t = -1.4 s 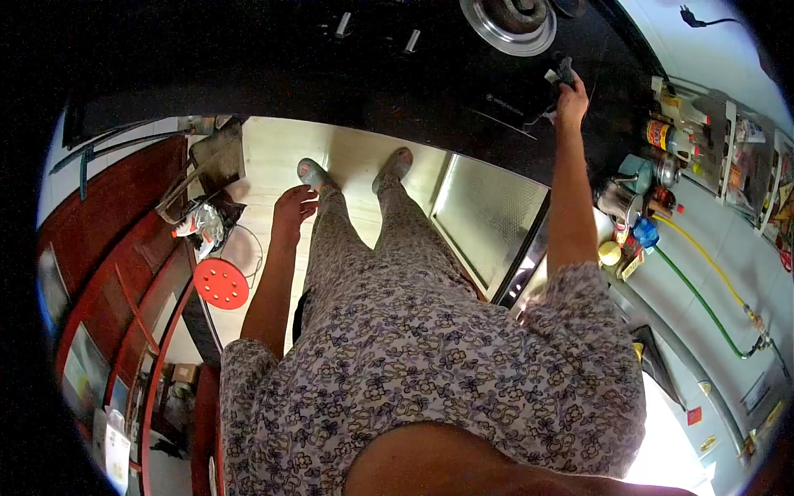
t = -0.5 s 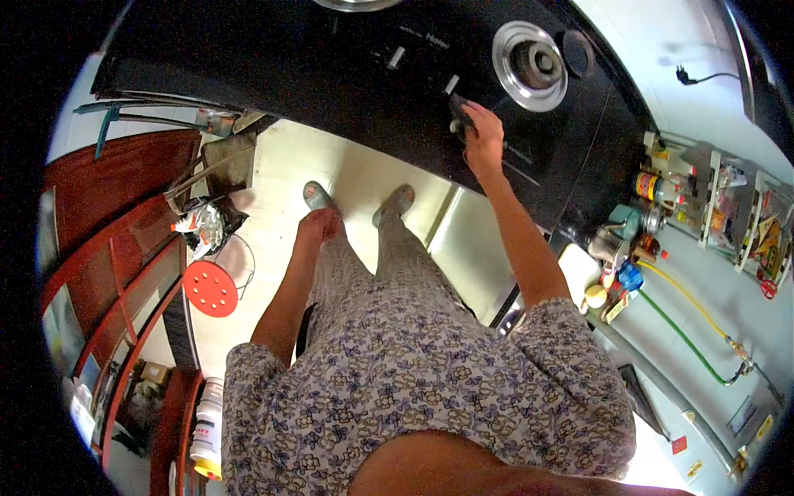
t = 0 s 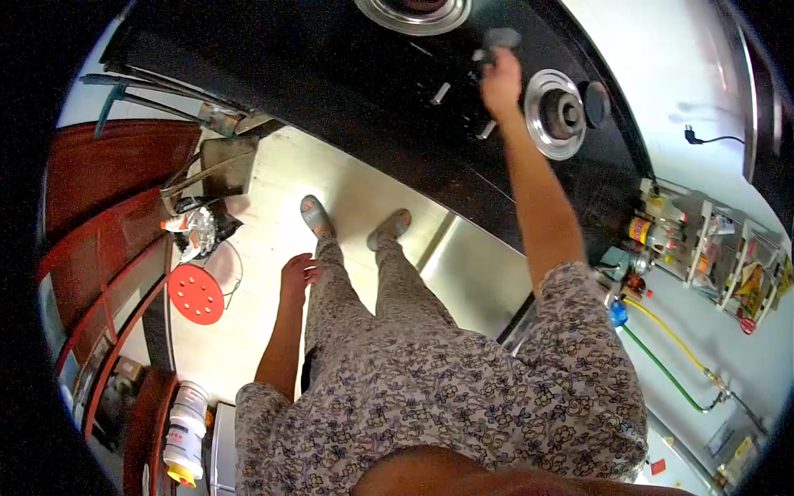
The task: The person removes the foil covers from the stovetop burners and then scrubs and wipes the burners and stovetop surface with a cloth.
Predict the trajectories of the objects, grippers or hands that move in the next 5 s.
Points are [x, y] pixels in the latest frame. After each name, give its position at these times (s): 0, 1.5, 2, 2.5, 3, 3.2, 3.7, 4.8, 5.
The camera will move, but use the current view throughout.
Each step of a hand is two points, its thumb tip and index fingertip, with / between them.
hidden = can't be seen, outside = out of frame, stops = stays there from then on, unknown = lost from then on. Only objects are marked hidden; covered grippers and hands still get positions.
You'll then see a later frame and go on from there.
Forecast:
dark gray cleaning cloth: [496, 46] [447, 68] [461, 86] [437, 126] [487, 106] [483, 144] [468, 91] [516, 203] [514, 203]
left hand: [304, 258]/[310, 254] [283, 253]/[289, 250] [300, 240]/[306, 236] [323, 232]/[326, 228] [343, 230]/[347, 232] [341, 223]/[345, 224] [312, 232]/[317, 228] [271, 254]/[276, 251] [283, 255]/[289, 253]
right hand: [488, 67]/[495, 51] [474, 80]/[452, 73] [477, 94]/[468, 82] [458, 136]/[445, 127] [499, 135]/[495, 114] [474, 166]/[484, 148] [445, 120]/[469, 104] [507, 219]/[525, 210] [493, 209]/[517, 206]

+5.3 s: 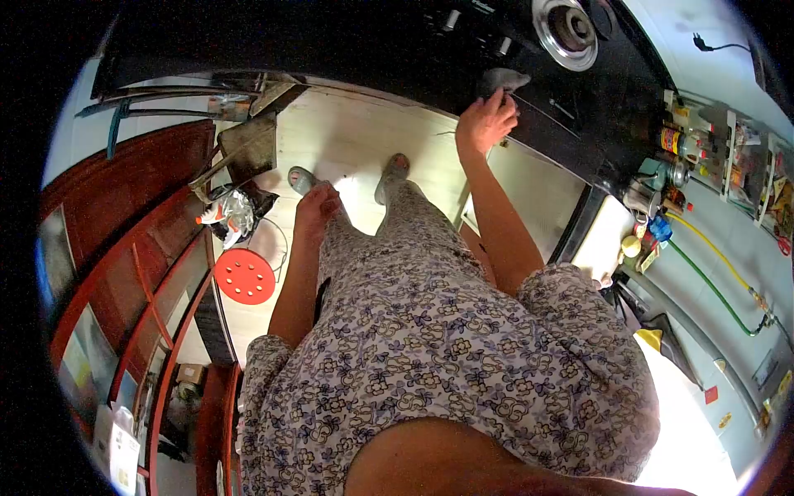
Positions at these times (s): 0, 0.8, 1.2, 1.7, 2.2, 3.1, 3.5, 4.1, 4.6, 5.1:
dark gray cleaning cloth: [499, 83] [160, 205] [168, 258] [169, 223] [306, 121] [562, 134] [435, 65] [490, 61] outside [457, 34]
left hand: [323, 189]/[329, 188] [231, 265]/[236, 255] [174, 282]/[179, 262] [186, 259]/[196, 242] [273, 137]/[270, 128] [329, 177]/[332, 173] [332, 192]/[336, 186] [309, 193]/[312, 188] [306, 190]/[312, 186] [310, 187]/[313, 181]
right hand: [479, 102]/[500, 89] [168, 209]/[169, 193] [159, 271]/[158, 256] [163, 233]/[161, 217] [316, 140]/[318, 92] [543, 119]/[569, 126] [392, 74]/[423, 53] [472, 69]/[489, 49] outside [460, 46]/[470, 26]

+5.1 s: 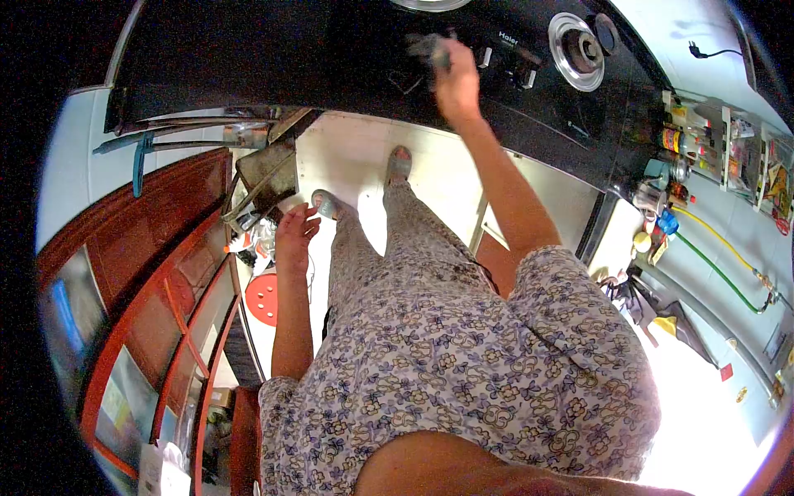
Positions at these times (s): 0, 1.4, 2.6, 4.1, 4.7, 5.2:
dark gray cleaning cloth: [432, 52] [325, 22] outside outside [261, 5] outside
left hand: [305, 212]/[309, 207] [280, 193]/[287, 188] [230, 193]/[241, 192] [201, 39]/[164, 60] stops
right hand: [436, 64]/[443, 43] [333, 35]/[331, 18] [321, 5]/outside outside [282, 8]/[259, 6] [304, 10]/[283, 1]

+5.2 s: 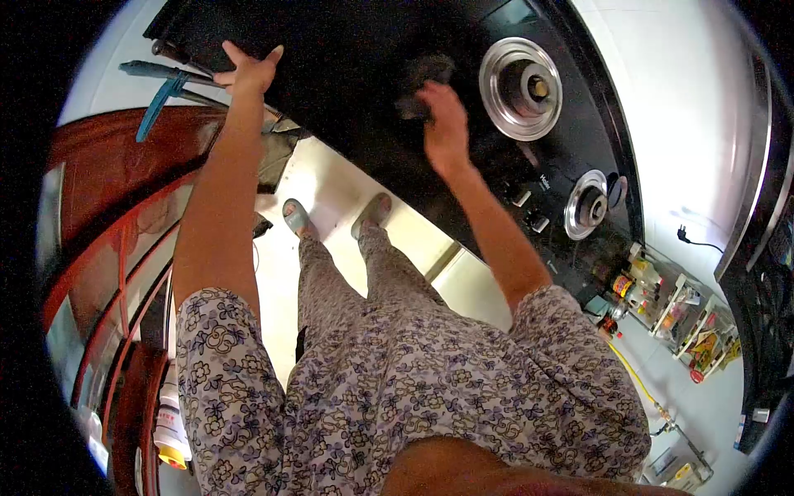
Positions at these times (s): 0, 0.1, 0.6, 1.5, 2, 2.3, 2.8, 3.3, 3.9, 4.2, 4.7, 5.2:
dark gray cleaning cloth: [424, 84] [400, 99] [515, 13] [401, 74] [365, 114] [317, 96] [171, 241] [163, 232] [126, 291] [144, 307] [141, 310] [170, 254]
left hand: [280, 45]/[222, 44] [279, 46]/[222, 43] [276, 49]/[220, 43] [247, 222]/[252, 208] [247, 260]/[254, 249] [256, 272]/[262, 263] [239, 297]/[243, 285] [238, 323]/[239, 312] [152, 292]/[140, 283] [123, 319]/[124, 303] [120, 340]/[116, 325] [149, 291]/[142, 273]
right hand: [436, 121]/[424, 94] [425, 131]/[408, 106] [511, 24]/[511, 8] [398, 76]/[414, 54] [368, 151]/[365, 126] [305, 132]/[303, 108] [177, 244]/[166, 229] [164, 233]/[153, 212] [115, 308]/[120, 291] [115, 271]/[112, 255] [135, 273]/[126, 261] [177, 215]/[162, 211]

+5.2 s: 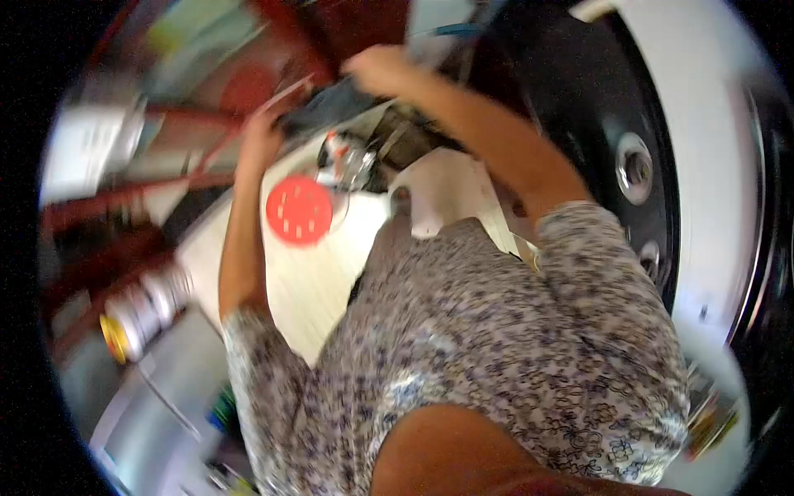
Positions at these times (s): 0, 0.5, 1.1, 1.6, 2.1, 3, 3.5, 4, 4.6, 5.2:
dark gray cleaning cloth: [325, 105] [420, 127] [531, 139] [434, 112] [481, 177] [631, 217] [638, 175] [610, 157] [611, 182] [627, 165]
left hand: [277, 122]/[286, 102] [399, 120]/[409, 102] [506, 170]/[493, 141] [374, 188]/[361, 176] [406, 166]/[404, 150] [515, 159]/[515, 144] [467, 105]/[467, 89] [496, 81]/[501, 42] unknown
right hand: [359, 80]/[345, 72] [436, 121]/[426, 103] [569, 161]/[564, 144] [444, 123]/[439, 115] [487, 175]/[477, 162] [627, 213]/[629, 210] [635, 178]/[650, 172] [603, 160]/[627, 157] [610, 190]/[626, 182] [623, 173]/[638, 162]

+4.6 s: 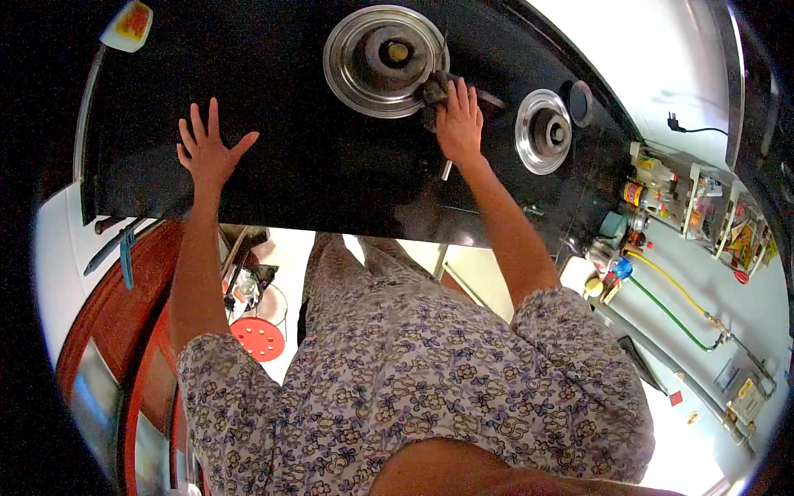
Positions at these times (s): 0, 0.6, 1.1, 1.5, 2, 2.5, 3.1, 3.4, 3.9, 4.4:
dark gray cleaning cloth: [437, 94] [443, 58] [352, 10] [420, 20] [316, 54] [461, 60] [454, 41] [459, 60] [463, 70] [461, 54]
right hand: [442, 104]/[455, 79] [445, 70]/[454, 44] [363, 6]/outside [427, 26]/[428, 3] [331, 45]/[319, 33] [457, 63]/[468, 51] [452, 48]/[462, 35] [456, 67]/[466, 52] [454, 77]/[463, 66] [458, 59]/[466, 50]

